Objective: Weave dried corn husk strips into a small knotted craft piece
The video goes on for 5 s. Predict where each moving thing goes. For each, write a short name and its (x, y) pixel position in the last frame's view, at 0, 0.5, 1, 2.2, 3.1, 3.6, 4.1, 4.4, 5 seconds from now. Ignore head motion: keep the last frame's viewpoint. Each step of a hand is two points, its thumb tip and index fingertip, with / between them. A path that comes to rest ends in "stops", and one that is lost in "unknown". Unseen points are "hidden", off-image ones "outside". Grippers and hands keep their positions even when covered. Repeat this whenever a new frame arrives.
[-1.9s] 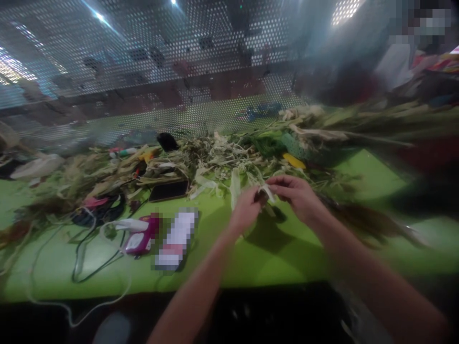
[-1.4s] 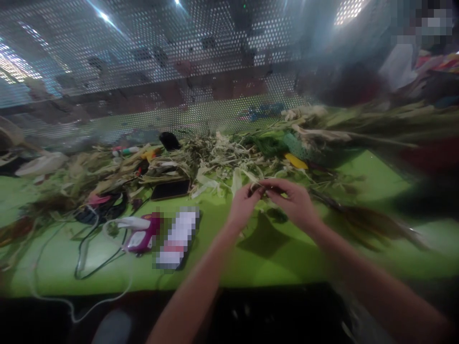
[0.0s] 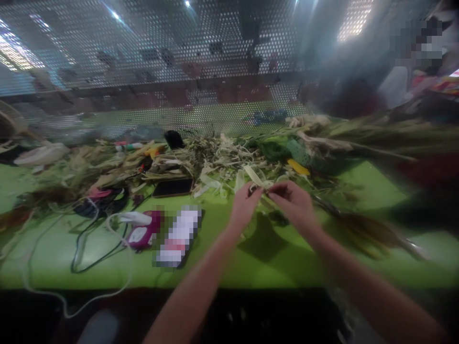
knotted corn husk craft piece: (262, 185) (269, 190) (266, 192) (265, 195) (265, 190) stops
left hand: (263, 188)/(261, 194) (271, 197)/(269, 201) (266, 200)/(261, 205) (264, 203)/(265, 202) (270, 195)/(261, 197) (271, 195)/(263, 198) (268, 194)/(266, 193) (262, 192)/(267, 194) (258, 194)/(269, 190)
right hand: (271, 194)/(271, 191) (282, 182)/(277, 183) (271, 198)/(271, 202) (272, 199)/(269, 201) (273, 194)/(269, 189) (274, 195)/(269, 189) (272, 199)/(266, 182) (278, 194)/(273, 181) (280, 190)/(278, 185)

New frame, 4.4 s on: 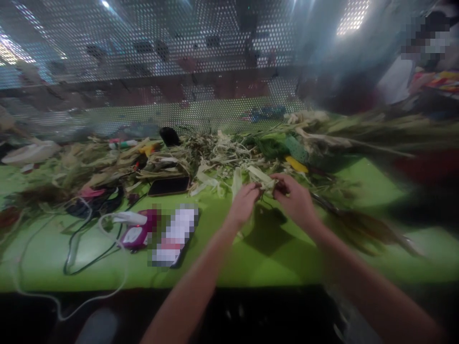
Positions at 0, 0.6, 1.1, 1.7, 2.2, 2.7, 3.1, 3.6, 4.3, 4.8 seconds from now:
knotted corn husk craft piece: (264, 183) (263, 185) (265, 184) (269, 184) (263, 185) (261, 183) (269, 187) (273, 188) (278, 190) (264, 183)
left hand: (259, 189)/(264, 192) (255, 192)/(267, 188) (258, 192)/(267, 183) (261, 196)/(269, 189) (261, 189)/(268, 188) unknown
right hand: (276, 192)/(271, 178) (277, 188)/(276, 183) (264, 193)/(271, 192) (277, 187)/(277, 184) (268, 195)/(267, 186) (275, 187)/(275, 190) (273, 184)/(273, 192) (281, 180)/(286, 170) (280, 180)/(283, 179) (269, 191)/(273, 191)

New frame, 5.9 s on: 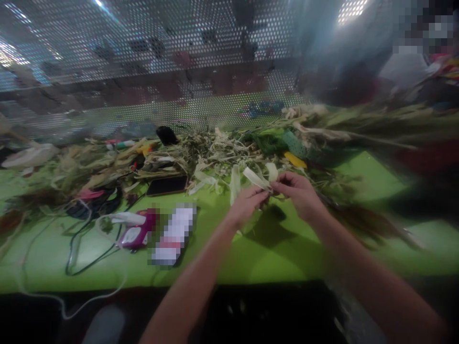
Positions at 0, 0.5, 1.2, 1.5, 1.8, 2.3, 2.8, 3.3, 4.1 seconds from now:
left hand: (268, 192)/(271, 199) (268, 196)/(269, 202) (273, 193)/(275, 196) (264, 188)/(269, 188) (265, 191)/(267, 193) (265, 188)/(265, 194) (266, 187)/(266, 188) (268, 190)/(266, 184) (272, 195)/(274, 192)
right hand: (270, 185)/(276, 187) (269, 186)/(270, 181) (274, 179)/(274, 178) (269, 185)/(269, 185) (268, 187)/(267, 188) (267, 188)/(267, 187) (267, 189)/(265, 188) (269, 187)/(268, 187) (270, 183)/(277, 187)

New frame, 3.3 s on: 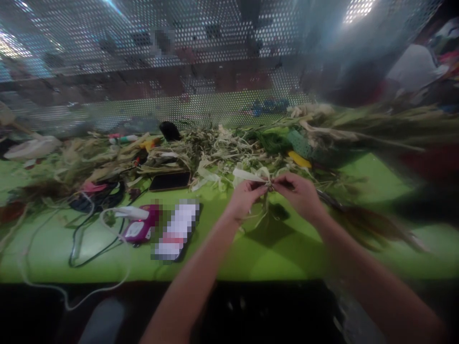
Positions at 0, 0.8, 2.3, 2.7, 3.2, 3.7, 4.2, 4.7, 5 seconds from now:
knotted corn husk craft piece: (265, 180) (272, 185) (254, 176) (254, 176) (255, 178) (256, 177) (252, 182) (259, 180) (262, 181)
left hand: (274, 188)/(271, 182) (277, 194)/(279, 191) (254, 172)/(257, 179) (256, 174)/(257, 180) (256, 173)/(253, 184) (256, 176)/(256, 180) (254, 175)/(252, 180) (268, 188)/(265, 189) (267, 185)/(267, 185)
right hand: (273, 186)/(273, 186) (275, 182)/(282, 186) (264, 178)/(267, 179) (262, 177)/(266, 178) (261, 183)/(263, 183) (266, 182)/(262, 175) (258, 200)/(252, 201) (268, 183)/(269, 182) (270, 180)/(275, 181)

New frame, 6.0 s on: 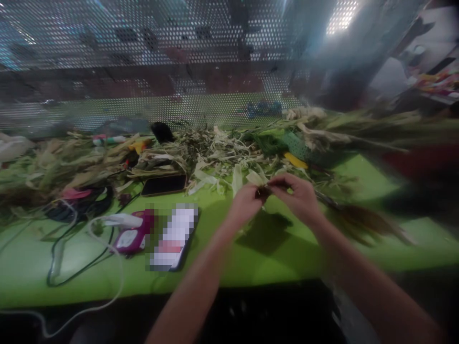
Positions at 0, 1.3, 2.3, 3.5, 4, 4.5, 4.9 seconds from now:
left hand: (266, 195)/(262, 203) (264, 193)/(266, 194) (271, 190)/(275, 197) (265, 197)/(266, 196) (264, 198)/(265, 199) (267, 192)/(266, 197) (265, 192)/(260, 191)

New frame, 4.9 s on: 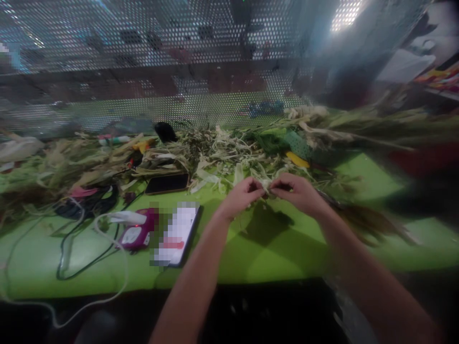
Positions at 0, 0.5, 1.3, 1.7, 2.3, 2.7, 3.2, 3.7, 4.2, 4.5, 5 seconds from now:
knotted corn husk craft piece: (265, 186) (264, 185) (268, 184) (267, 183) (267, 181) (267, 180) (266, 180) (268, 183) (264, 177) (264, 178) (271, 183)
left hand: (265, 191)/(261, 190) (268, 194)/(262, 191) (265, 191)/(261, 188) (261, 191)/(260, 188) (265, 183)/(265, 188) (263, 184)/(262, 184) (259, 185)/(261, 184) (267, 199)/(271, 200) (263, 185)/(264, 183) (262, 180)/(260, 183) (270, 193)/(270, 198)
right hand: (271, 190)/(271, 192) (270, 189)/(269, 191) (271, 188)/(271, 182) (271, 186)/(272, 178) (280, 175)/(271, 171) (278, 177)/(278, 179) (286, 174)/(283, 172) (273, 183)/(275, 184) (276, 178)/(276, 180) (280, 174)/(283, 181) (280, 175)/(281, 177)

